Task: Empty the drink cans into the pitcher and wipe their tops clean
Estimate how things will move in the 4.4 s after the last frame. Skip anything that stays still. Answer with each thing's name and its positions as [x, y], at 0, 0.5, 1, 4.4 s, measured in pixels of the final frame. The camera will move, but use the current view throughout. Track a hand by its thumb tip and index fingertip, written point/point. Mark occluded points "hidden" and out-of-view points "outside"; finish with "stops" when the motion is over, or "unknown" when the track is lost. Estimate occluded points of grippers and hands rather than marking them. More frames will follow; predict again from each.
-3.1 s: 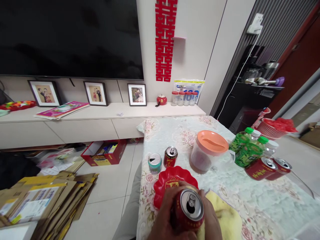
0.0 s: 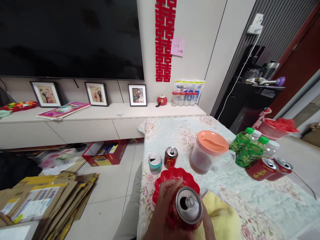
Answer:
red drink can: [186, 210] [180, 204] [188, 210] [181, 206]
left hand: [191, 238]/[180, 184] [190, 230]/[179, 184] outside/[186, 187] [195, 229]/[181, 184]

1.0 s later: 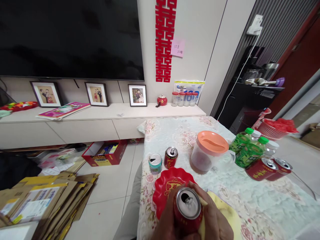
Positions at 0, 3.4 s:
red drink can: [188, 210] [182, 206]
left hand: outside/[187, 187] [195, 228]/[182, 184]
right hand: [206, 202]/[194, 188] [190, 209]/[190, 194]

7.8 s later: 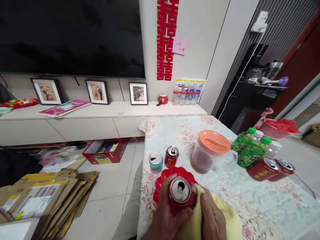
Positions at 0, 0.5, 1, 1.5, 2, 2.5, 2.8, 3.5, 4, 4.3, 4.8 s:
red drink can: [180, 197] [178, 190] [178, 188] [177, 186] [179, 188] [179, 187] [178, 187] [177, 187] [177, 188] [177, 188] [177, 191]
yellow cloth: [213, 217] [198, 228] [198, 228] [198, 228] [198, 227] [209, 219] [212, 218] [212, 213] [211, 209] [210, 209] [213, 213]
right hand: [201, 192]/[191, 186] [192, 185]/[189, 180] [187, 193]/[181, 193] [184, 177]/[181, 180] [190, 187]/[187, 183] [186, 189]/[179, 189] [186, 189]/[180, 186] [186, 192]/[181, 188] [187, 192]/[184, 186] [190, 192]/[188, 183] [184, 193]/[179, 192]

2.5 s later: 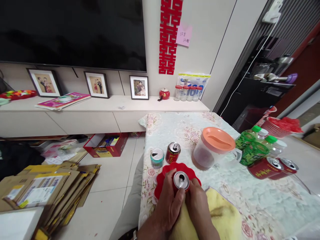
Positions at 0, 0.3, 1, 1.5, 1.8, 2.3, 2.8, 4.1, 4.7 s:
yellow cloth: [210, 215] [213, 214] [213, 209] [213, 206] [213, 206] [214, 209] [206, 211] [205, 211] [212, 212]
right hand: [188, 186]/[180, 185] [187, 186]/[181, 182] [188, 188]/[182, 184] [189, 188]/[185, 182] [192, 189]/[190, 179] [185, 189]/[180, 187] [192, 191]/[187, 181] [192, 191]/[189, 180] [186, 191]/[180, 186]

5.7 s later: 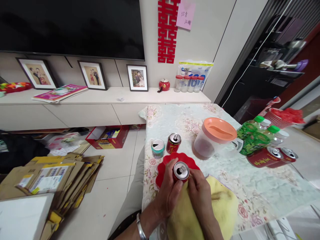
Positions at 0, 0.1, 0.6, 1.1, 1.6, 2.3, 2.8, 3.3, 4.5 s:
left hand: [181, 178]/[178, 160] [181, 179]/[177, 159] [184, 182]/[178, 162] [186, 182]/[180, 160] [184, 181]/[179, 161] [187, 182]/[179, 159] [189, 183]/[179, 163] [184, 179]/[179, 162] [181, 175]/[179, 159]
right hand: [190, 175]/[185, 171] [188, 177]/[183, 175] [193, 178]/[190, 170] [190, 175]/[185, 171] [192, 176]/[189, 170] [187, 178]/[185, 177] [194, 178]/[193, 171] [190, 177]/[185, 173] [188, 185]/[187, 184]

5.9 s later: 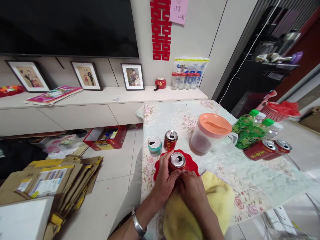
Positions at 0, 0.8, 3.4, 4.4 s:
red drink can: [177, 163] [185, 167] [291, 163] [291, 163]
yellow cloth: [199, 207] [207, 201] [210, 198] [205, 197]
left hand: [180, 168]/[174, 151] [180, 173]/[175, 152] [186, 193]/[191, 183] [174, 170]/[179, 158]
right hand: [182, 180]/[179, 182] [179, 181]/[189, 152] [278, 167]/[293, 169] [244, 182]/[241, 173]

